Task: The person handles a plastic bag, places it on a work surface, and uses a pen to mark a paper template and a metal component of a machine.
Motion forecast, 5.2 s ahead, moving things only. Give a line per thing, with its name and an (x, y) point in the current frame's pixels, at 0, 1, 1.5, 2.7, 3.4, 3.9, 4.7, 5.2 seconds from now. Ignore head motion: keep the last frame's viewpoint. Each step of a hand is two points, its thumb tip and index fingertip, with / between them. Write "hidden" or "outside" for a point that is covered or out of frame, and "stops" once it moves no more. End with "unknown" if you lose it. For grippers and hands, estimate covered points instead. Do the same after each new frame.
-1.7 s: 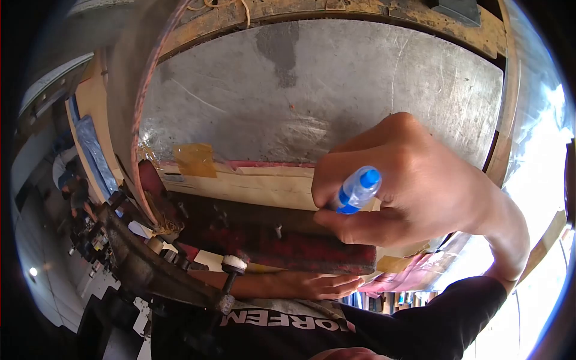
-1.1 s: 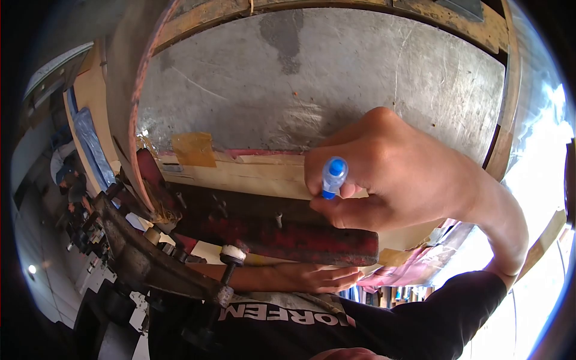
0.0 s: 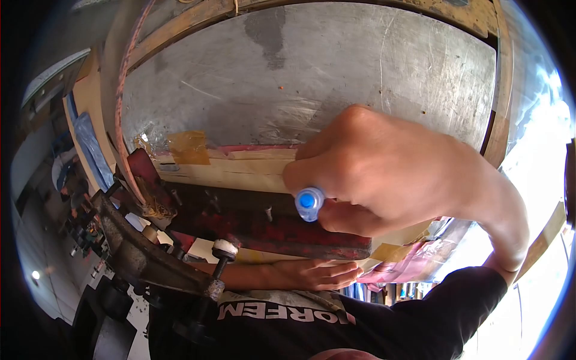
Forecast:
blue ballpoint pen: (310, 205) (289, 209) (273, 194) (289, 196) (289, 200) (287, 196) (279, 201) (281, 206)
right hand: (328, 201)/(321, 191) (321, 199)/(325, 190) (304, 197)/(321, 187) (319, 200)/(331, 191) (332, 201)/(337, 192) (336, 198)/(334, 190) (331, 198)/(326, 188) (337, 200)/(327, 191)

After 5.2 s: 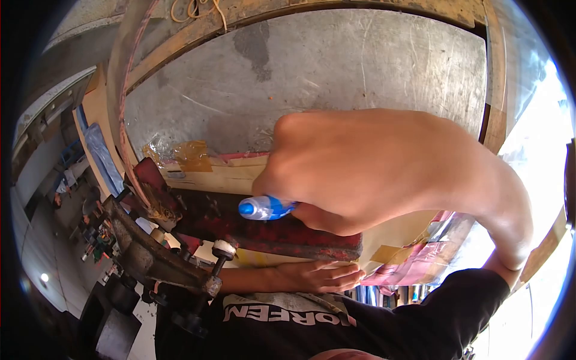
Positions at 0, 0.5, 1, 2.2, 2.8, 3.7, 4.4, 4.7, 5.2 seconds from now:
blue ballpoint pen: (271, 208) (271, 201) (269, 197) outside (266, 339) (88, 228) (88, 180) (96, 171) (97, 177)
right hand: (324, 201)/(315, 193) (319, 201)/(313, 192) (304, 199)/(302, 190) outside (257, 324)/(260, 328) (240, 265)/(237, 263) (238, 264)/(229, 258) (233, 260)/(230, 256) (251, 266)/(246, 262)

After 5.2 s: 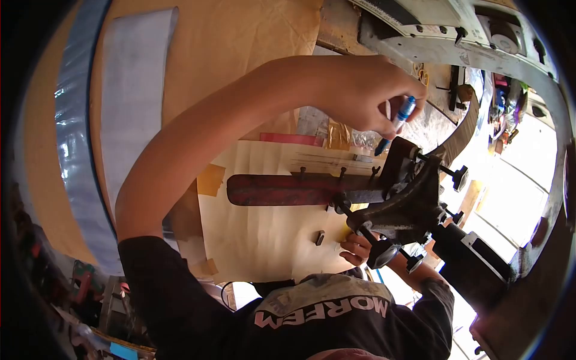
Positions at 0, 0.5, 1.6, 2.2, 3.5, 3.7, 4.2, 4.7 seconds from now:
blue ballpoint pen: (395, 125) (381, 135) (369, 148) (371, 151) (374, 152) (369, 150) (376, 153) (369, 149)
left hand: (389, 127)/(400, 113) (374, 135)/(388, 129) (364, 148)/(379, 140) (367, 151)/(380, 144) (369, 151)/(386, 144) (363, 148)/(380, 141) (370, 154)/(385, 146) (363, 149)/(378, 142)

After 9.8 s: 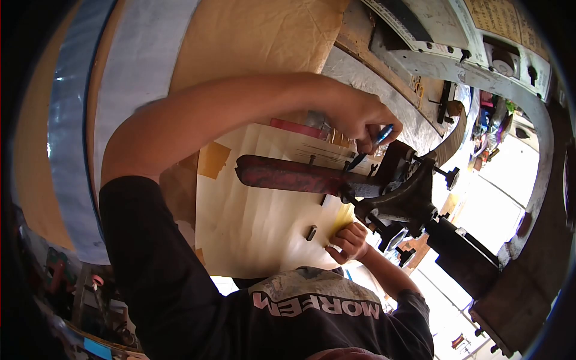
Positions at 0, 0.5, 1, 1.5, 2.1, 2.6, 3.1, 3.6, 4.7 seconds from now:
blue ballpoint pen: (370, 148) (374, 155) (368, 147) (374, 155) (384, 96) hidden (198, 307) (215, 283) (260, 314)
left hand: (365, 146)/(376, 142) (368, 156)/(380, 150) (363, 145)/(374, 141) (369, 155)/(381, 151) (381, 96)/(397, 85) unknown
right hand: (329, 243)/(333, 238) (330, 244)/(333, 239) (330, 244)/(334, 242) (330, 244)/(334, 241) (330, 247)/(334, 241) (350, 264)/(355, 260) (370, 252)/(372, 249) (368, 249)/(370, 247) (371, 261)/(373, 251)

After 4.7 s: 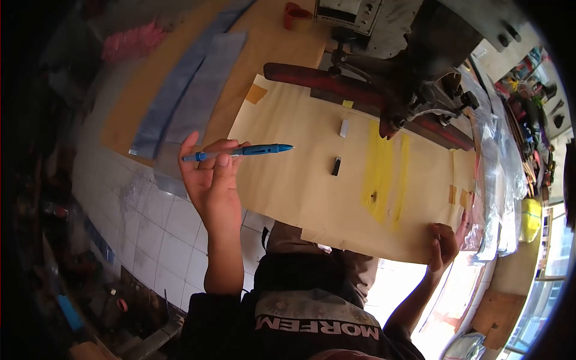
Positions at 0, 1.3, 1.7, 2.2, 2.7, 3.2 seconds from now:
blue ballpoint pen: (239, 152) (427, 284) (343, 264) (199, 92) (247, 44) hidden
left hand: (225, 154)/(198, 127) (353, 264)/(357, 240) (339, 288)/(347, 269) (207, 95)/(210, 88) (258, 38)/(246, 42) (237, 24)/(227, 15)
right hand: (435, 236)/(435, 227) (416, 285)/(420, 280) (328, 280)/(331, 268) (339, 272)/(338, 266) (363, 288)/(365, 276) (372, 291)/(375, 277)

